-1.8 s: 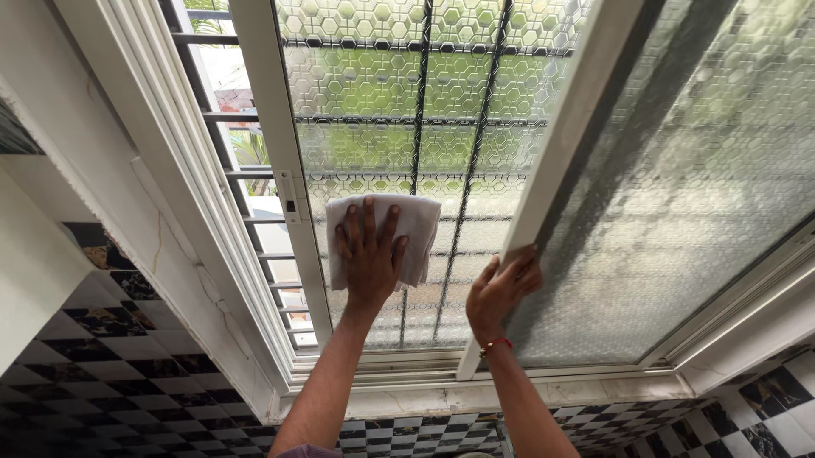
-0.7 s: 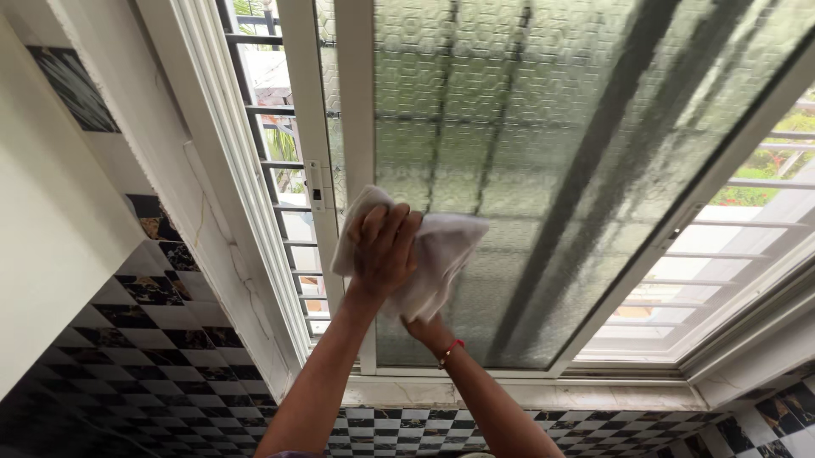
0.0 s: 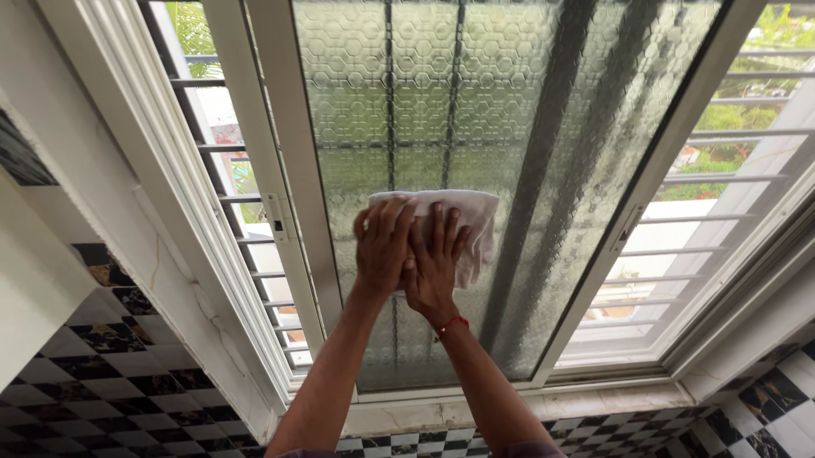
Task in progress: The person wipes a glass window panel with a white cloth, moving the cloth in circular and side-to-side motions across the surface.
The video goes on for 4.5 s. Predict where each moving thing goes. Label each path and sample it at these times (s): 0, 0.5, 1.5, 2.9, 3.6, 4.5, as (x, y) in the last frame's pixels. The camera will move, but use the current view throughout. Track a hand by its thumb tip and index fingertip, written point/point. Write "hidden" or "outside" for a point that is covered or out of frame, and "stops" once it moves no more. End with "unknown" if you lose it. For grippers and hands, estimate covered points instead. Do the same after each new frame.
white cloth: (436, 237) (514, 254) (571, 234) (524, 216) (572, 219) (637, 214)
sliding textured glass panel with right-edge latch: (465, 184) (465, 184) (487, 191) (603, 191) (647, 196) (693, 195)
sliding textured glass panel with left-edge latch: (267, 184) (267, 184) (301, 185) (423, 172) (456, 171) (470, 182)
left hand: (415, 230)/(411, 202) (408, 233)/(408, 206) (366, 219)/(309, 186) (464, 228)/(410, 190) (522, 221)/(438, 198) (577, 213)/(509, 195)
right hand: (408, 258)/(417, 213) (483, 251)/(508, 222) (541, 231)/(566, 200) (496, 217)/(507, 183) (542, 215)/(559, 181) (606, 212)/(627, 179)

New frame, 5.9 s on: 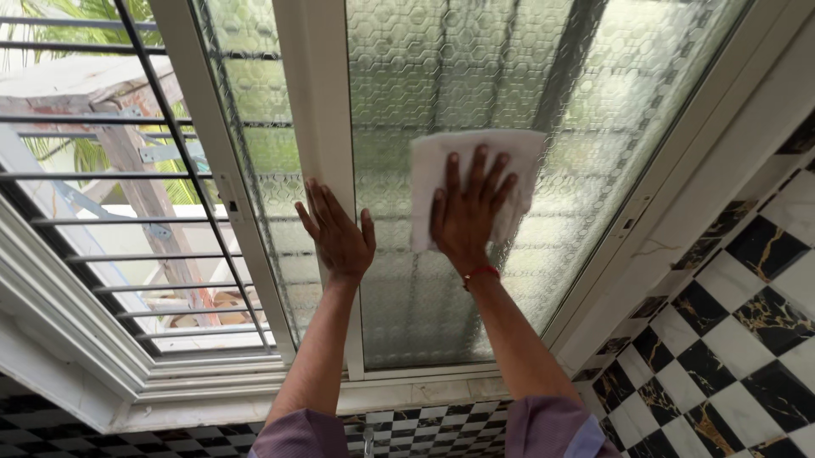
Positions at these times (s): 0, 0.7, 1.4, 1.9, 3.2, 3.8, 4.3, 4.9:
white cloth: (474, 188) (494, 200) (530, 207) (492, 189) (542, 175) (531, 214) (468, 162) (441, 165)
left hand: (365, 209)/(331, 183) (370, 211)/(363, 180) (410, 181)/(410, 142) (423, 187)/(418, 149) (423, 187)/(419, 150) (419, 188)/(419, 150) (441, 186)/(439, 151) (454, 165)/(446, 128)
right hand: (441, 188)/(457, 151) (460, 201)/(478, 165) (496, 195)/(513, 160) (459, 185)/(475, 148) (503, 165)/(537, 129) (494, 201)/(522, 167) (423, 157)/(456, 119) (499, 151)/(513, 113)

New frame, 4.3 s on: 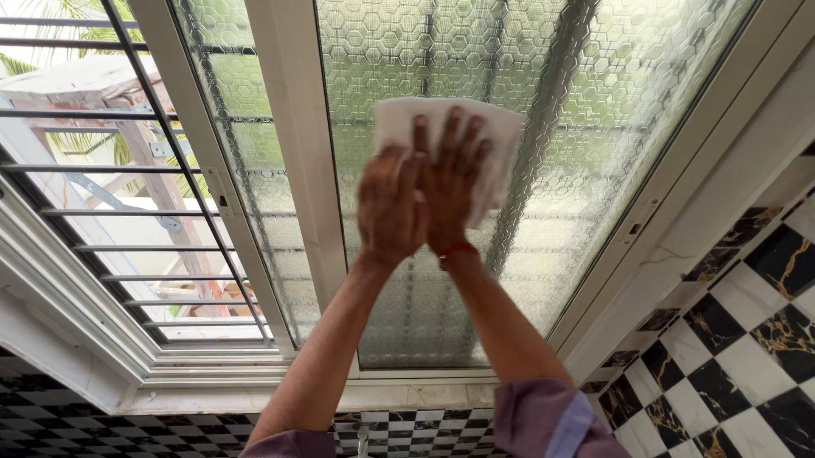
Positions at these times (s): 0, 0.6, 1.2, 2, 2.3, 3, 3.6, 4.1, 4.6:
white cloth: (448, 159) (419, 162) (394, 165) (422, 144) (397, 194) (395, 181) (416, 187) (439, 141) (386, 143)
left hand: (419, 184)/(415, 148) (433, 163)/(423, 123) (429, 161)/(412, 118) (462, 153)/(443, 106) (435, 192)/(418, 147) (437, 179)/(423, 131) (456, 197)/(450, 152) (476, 151)/(464, 101) (431, 151)/(412, 102)
right hand: (403, 154)/(433, 113) (484, 148)/(499, 107) (492, 145)/(508, 102) stops

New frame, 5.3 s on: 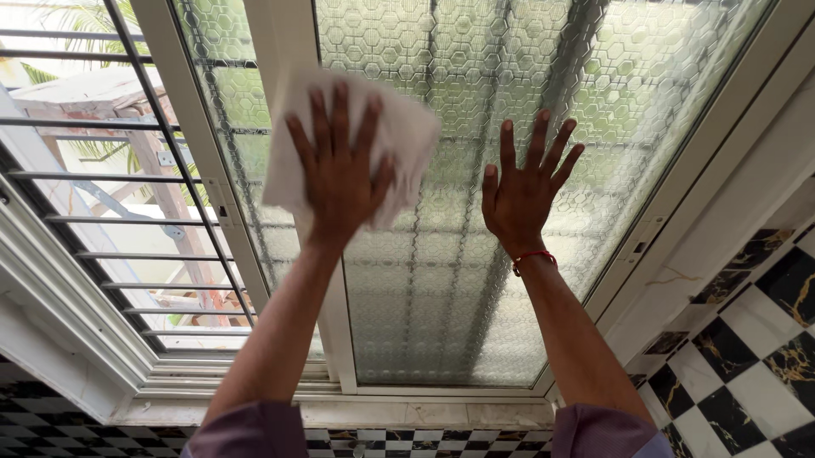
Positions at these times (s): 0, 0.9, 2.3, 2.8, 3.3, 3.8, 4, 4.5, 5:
white cloth: (350, 150) (323, 187) (314, 176) (315, 147) (317, 141) (409, 186) (422, 184) (535, 202) (486, 201)
left hand: (396, 150)/(370, 98) (362, 187)/(348, 144) (346, 171)/(326, 129) (348, 146)/(325, 99) (349, 139)/(327, 90) (415, 191)/(396, 141) (403, 186)/(393, 144) (402, 170)/(387, 126) (410, 173)/(400, 132)
right hand: (492, 162)/(506, 119) (372, 157)/(383, 105) (363, 148)/(380, 94) (372, 147)/(391, 101) (399, 159)/(412, 153) (375, 187)/(377, 134) (389, 177)/(398, 121) (484, 182)/(518, 140) (430, 190)/(447, 144)

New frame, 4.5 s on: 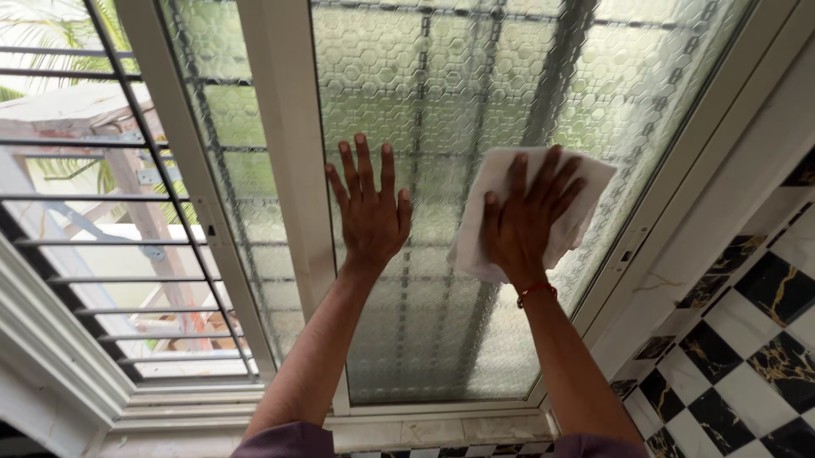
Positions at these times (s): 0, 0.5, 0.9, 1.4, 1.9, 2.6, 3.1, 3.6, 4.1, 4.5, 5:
white cloth: (532, 214) (485, 214) (542, 171) (528, 214) (512, 180) (529, 171) (579, 191) (542, 212) (537, 167) (614, 211) (576, 185)
left hand: (403, 185)/(388, 142) (410, 188)/(401, 147) (416, 166)/(420, 115) (441, 165)/(430, 119) (441, 166)/(433, 120) (441, 164)/(434, 119) (440, 163)/(434, 120) (438, 164)/(435, 120) (437, 168)/(434, 122) (434, 173)/(433, 124) (485, 178)/(464, 135)
right hand: (482, 195)/(514, 154) (429, 204)/(445, 159) (491, 143)/(519, 99) (474, 205)/(489, 161) (454, 166)/(472, 121) (470, 151)/(492, 104) (528, 167)/(555, 122) (494, 195)/(508, 152) (497, 157)/(517, 111) (580, 180)/(601, 140) (530, 180)/(538, 137)

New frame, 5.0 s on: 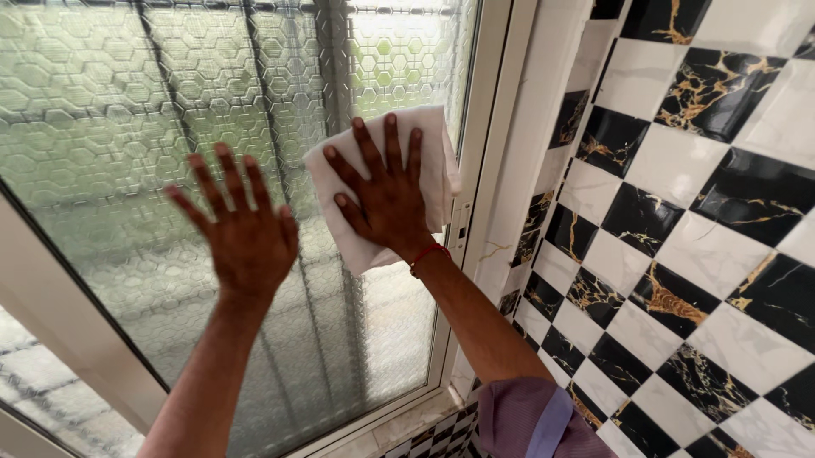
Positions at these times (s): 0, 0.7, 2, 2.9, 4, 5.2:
white cloth: (382, 186) (463, 132) (405, 195) (243, 224) (129, 256) (264, 219)
left hand: (286, 198)/(245, 153) (341, 199)/(319, 153) (340, 202)/(323, 153) (106, 246)/(73, 183) (167, 251)/(138, 200) (292, 220)/(261, 170)
right hand: (334, 190)/(329, 142) (426, 113)/(438, 63) (362, 180)/(372, 131) (164, 212)/(176, 147) (280, 209)/(269, 163) (332, 197)/(321, 152)

